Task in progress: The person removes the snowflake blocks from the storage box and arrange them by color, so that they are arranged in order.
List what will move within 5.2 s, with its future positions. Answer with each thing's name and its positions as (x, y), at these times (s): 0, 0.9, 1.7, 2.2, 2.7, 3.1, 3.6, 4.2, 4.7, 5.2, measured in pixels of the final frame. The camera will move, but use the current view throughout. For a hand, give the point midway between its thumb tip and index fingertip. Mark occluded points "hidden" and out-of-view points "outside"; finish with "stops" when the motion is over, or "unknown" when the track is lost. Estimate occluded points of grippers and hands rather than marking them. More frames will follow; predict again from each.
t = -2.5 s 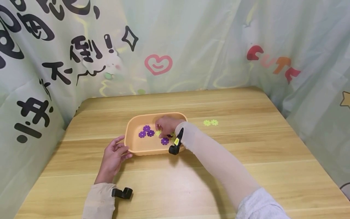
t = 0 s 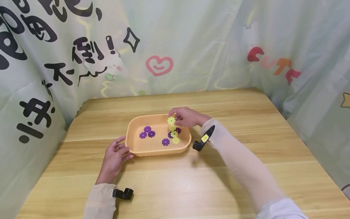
yellow snowflake block: (171, 121) (186, 116) (202, 116) (211, 117) (219, 119) (221, 120) (222, 122) (222, 123) (221, 123) hidden
right hand: (174, 121) (190, 117) (205, 117) (215, 117) (223, 119) (226, 120) (226, 123) (227, 123) (226, 123) (217, 121)

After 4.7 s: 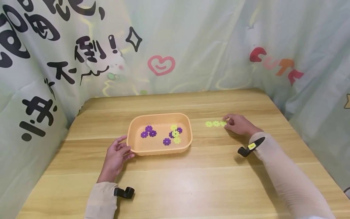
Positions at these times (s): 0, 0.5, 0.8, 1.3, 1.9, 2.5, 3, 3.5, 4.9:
yellow snowflake block: (174, 128) (174, 128) (174, 128) (174, 128) (174, 128) (174, 128) (169, 129) (164, 130) (163, 132)
right hand: (227, 124) (219, 121) (213, 120) (204, 119) (189, 118) (174, 121) (171, 125) (162, 129) (166, 134)

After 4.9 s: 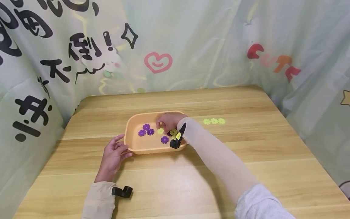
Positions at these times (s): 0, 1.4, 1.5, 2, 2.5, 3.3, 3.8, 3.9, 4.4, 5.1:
yellow snowflake block: (161, 130) (163, 125) (163, 123) (170, 118) (180, 114) (198, 113) (210, 115) (212, 116) (221, 118) (229, 119)
right hand: (164, 133) (164, 126) (164, 124) (172, 119) (182, 115) (200, 114) (213, 116) (215, 117) (225, 119) (232, 120)

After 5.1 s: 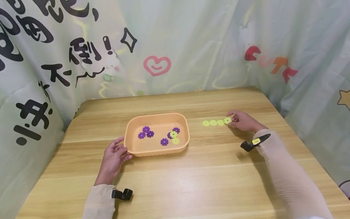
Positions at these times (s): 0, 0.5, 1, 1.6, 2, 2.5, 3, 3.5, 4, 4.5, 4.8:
right hand: (231, 121) (232, 122) (232, 122) (232, 123) (229, 122) (220, 120) (208, 118) (198, 117) (186, 117) (177, 122) (171, 127)

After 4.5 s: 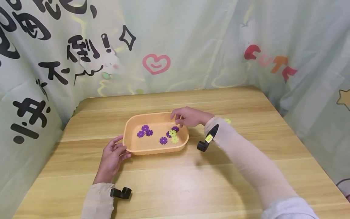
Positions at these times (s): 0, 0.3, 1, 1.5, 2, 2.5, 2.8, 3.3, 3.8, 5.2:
yellow snowflake block: (172, 133) (172, 133) (164, 132) (161, 130) (160, 130) (161, 130) (161, 132) (161, 131) (162, 126) (192, 109)
right hand: (176, 121) (170, 126) (163, 129) (160, 127) (162, 130) (164, 133) (165, 134) (164, 133) (163, 126) (193, 110)

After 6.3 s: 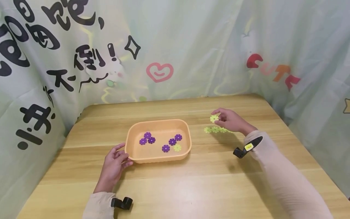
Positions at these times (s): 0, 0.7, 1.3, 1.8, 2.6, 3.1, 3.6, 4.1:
yellow snowflake block: (214, 119) (223, 121) (231, 124) (237, 127) (238, 128) (238, 129) (238, 129) hidden
right hand: (216, 119) (226, 122) (235, 125) (240, 127) (241, 130) (241, 130) (240, 130) (223, 122)

